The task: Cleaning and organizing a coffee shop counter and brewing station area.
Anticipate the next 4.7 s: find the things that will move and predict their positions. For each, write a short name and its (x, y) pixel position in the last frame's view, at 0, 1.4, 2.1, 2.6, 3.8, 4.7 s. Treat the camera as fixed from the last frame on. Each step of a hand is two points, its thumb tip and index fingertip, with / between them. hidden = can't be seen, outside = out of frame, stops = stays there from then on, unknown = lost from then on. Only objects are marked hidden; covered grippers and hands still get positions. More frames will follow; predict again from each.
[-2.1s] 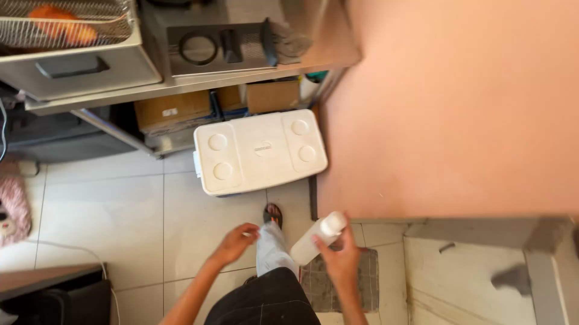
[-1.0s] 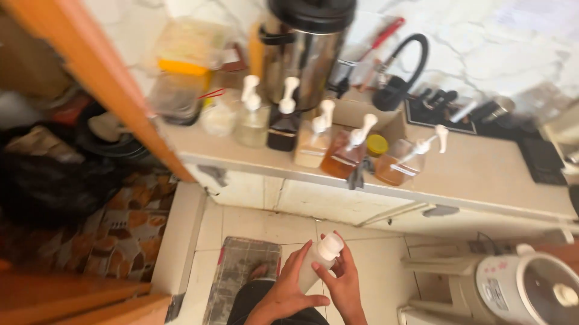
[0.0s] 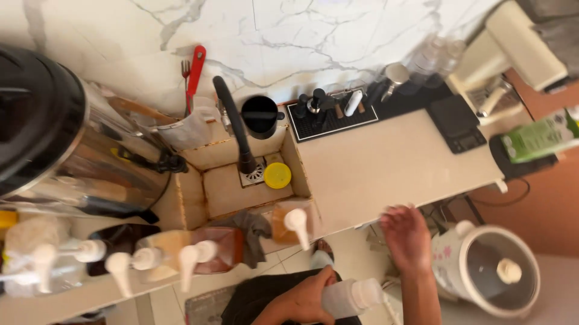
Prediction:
translucent white squeeze bottle: (349, 297) (354, 254) (310, 230) (345, 236) (359, 216) (399, 183)
pump bottle of light amber syrup: (289, 221) (289, 221) (269, 191) (211, 185) (217, 179) (217, 179)
left hand: outside/(333, 287) (235, 228)/(227, 221) (286, 204)/(255, 182) (228, 175)/(186, 180) (225, 121)/(208, 128) (218, 140)/(225, 142)
right hand: (412, 206)/(402, 214) (348, 262)/(336, 230) (311, 223)/(296, 203) (347, 230)/(335, 216) (349, 215)/(359, 191) (386, 190)/(417, 175)

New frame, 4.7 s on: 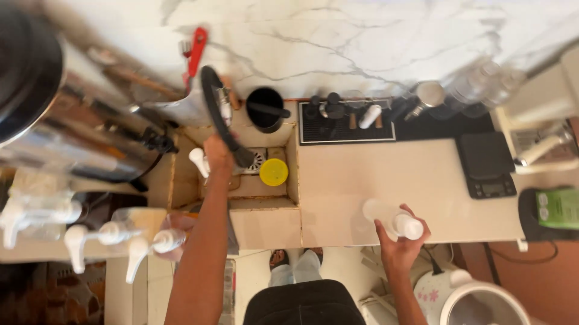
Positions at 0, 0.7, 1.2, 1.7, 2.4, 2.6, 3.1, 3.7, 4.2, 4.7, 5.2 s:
translucent white squeeze bottle: (392, 219) (381, 202) stops
small grey-brown cloth: hidden (260, 172) (249, 177) (252, 166) (257, 175) (262, 173) (257, 172) hidden hidden (254, 171) (252, 169)
left hand: (219, 131)/(228, 134) (256, 171)/(254, 169) (250, 173)/(252, 168) (240, 154)/(244, 156) (247, 168)/(250, 166) (242, 164)/(250, 166) (252, 167)/(238, 164) (244, 187)/(244, 181) (241, 184)/(242, 178) (240, 169)/(243, 169) (251, 174)/(248, 164)
right hand: (377, 223)/(414, 216) (330, 245)/(337, 240) (263, 154)/(268, 158) (256, 163)/(255, 155) (248, 176)/(248, 172) (271, 169)/(273, 174) (259, 159)/(258, 164) (242, 170)/(237, 169) (245, 169)/(247, 170) (256, 158)/(245, 151) (258, 165)/(250, 173)

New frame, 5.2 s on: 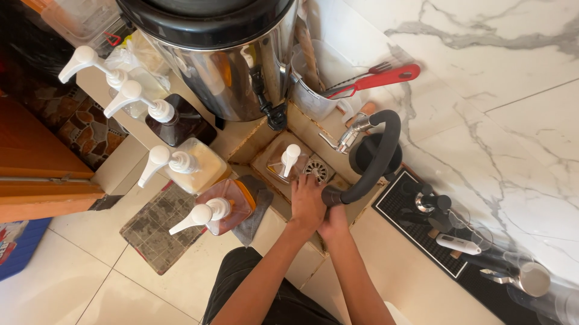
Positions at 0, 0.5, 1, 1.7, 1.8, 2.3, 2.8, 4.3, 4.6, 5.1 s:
small grey-brown cloth: (327, 192) (325, 187) (320, 189) (322, 194) (323, 189) hidden hidden (322, 233) (329, 240) (329, 274)
left hand: (322, 195)/(327, 183) (321, 188)/(323, 177) (317, 194)/(312, 184) (304, 192)/(303, 191) (300, 193)/(300, 192) (310, 182)/(311, 181) (334, 161)/(338, 150) (327, 223)/(330, 215) (325, 230)/(327, 224) (315, 254)/(327, 243)
right hand: (332, 189)/(318, 187) (332, 176)/(322, 187) (307, 189)/(319, 180) (334, 177)/(325, 181) (333, 177)/(326, 180) (326, 184)/(320, 195) (331, 200)/(327, 214) (342, 231)/(340, 227) (357, 245)/(354, 242) (353, 290)/(362, 274)

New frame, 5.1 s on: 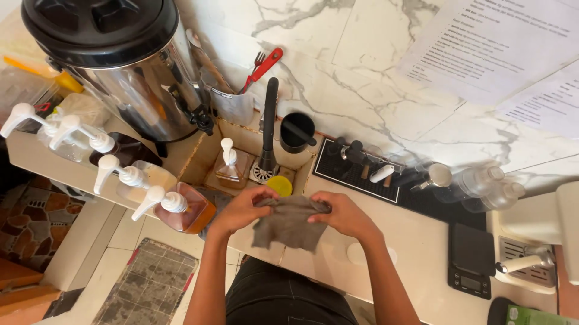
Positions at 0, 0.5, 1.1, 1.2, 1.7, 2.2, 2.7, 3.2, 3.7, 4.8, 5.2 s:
translucent white squeeze bottle: (369, 255) (369, 255) (369, 255) (369, 255) (369, 255) (369, 255) (369, 255) (375, 255) (359, 258) (333, 307) (350, 267)
small grey-brown cloth: (289, 223) (288, 231) (285, 257) (284, 258) (285, 256) (282, 250) (288, 253) (297, 250) (285, 251) stops
left hand: (272, 212)/(277, 200) (270, 229)/(267, 230) (264, 248)/(261, 249) (263, 248)/(260, 249) (259, 244)/(258, 233) (278, 257)/(292, 248) (287, 268)/(309, 264) (323, 273)/(336, 255) (370, 268)/(368, 242) (329, 312)/(349, 317) (346, 283)/(360, 269)
right hand: (308, 221)/(311, 209) (323, 255)/(315, 249) (309, 265)/(309, 263) (309, 262)/(310, 262) (315, 253)/(315, 253) (331, 271)/(332, 276) (360, 286)/(367, 277) (365, 258)/(389, 244) (345, 268)/(355, 245) (333, 276)/(317, 275) (356, 259)/(337, 261)

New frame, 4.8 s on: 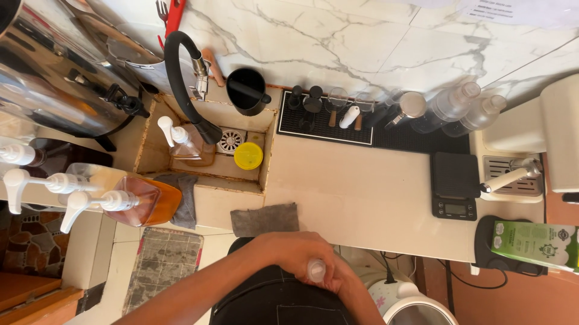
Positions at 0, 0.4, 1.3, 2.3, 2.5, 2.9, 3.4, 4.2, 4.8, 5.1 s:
translucent white squeeze bottle: (317, 270) (328, 228) (290, 217) (252, 186) (263, 196) (254, 212) (252, 209) (275, 210) (295, 214) (301, 208)
left hand: (306, 281)/(328, 281) (320, 248)/(333, 231) (251, 206)/(263, 199) (241, 188)/(221, 172) (252, 205)/(235, 178) (238, 216)/(219, 197) (223, 210)/(211, 195) (231, 209)/(227, 190) (270, 232)/(260, 194) (263, 209)/(263, 198)
right hand: (316, 237)/(301, 240) (335, 217)/(318, 222) (302, 201)/(282, 208) (263, 175)/(249, 190) (275, 185)/(260, 199) (281, 204)/(255, 220) (284, 202)/(265, 216) (302, 220)/(297, 213) (314, 201)/(293, 210) (322, 198)/(311, 197)

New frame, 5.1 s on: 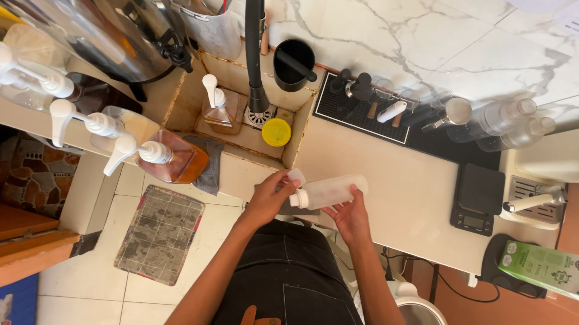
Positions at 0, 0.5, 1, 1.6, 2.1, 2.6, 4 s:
translucent white squeeze bottle: (330, 191) (341, 195) (330, 193) (313, 191) (348, 196) (330, 189) (207, 170)
left hand: (297, 184)/(294, 173) (308, 189)/(306, 175) (294, 192)/(292, 175) (275, 196)/(273, 177) (305, 194)/(309, 176) (300, 199)/(297, 178) (239, 183)/(236, 175)
right hand: (355, 186)/(340, 183) (358, 193)/(363, 186) (340, 193)/(351, 183) (319, 191)/(332, 178) (355, 200)/(370, 185) (357, 190)/(343, 192) (310, 199)/(318, 201)

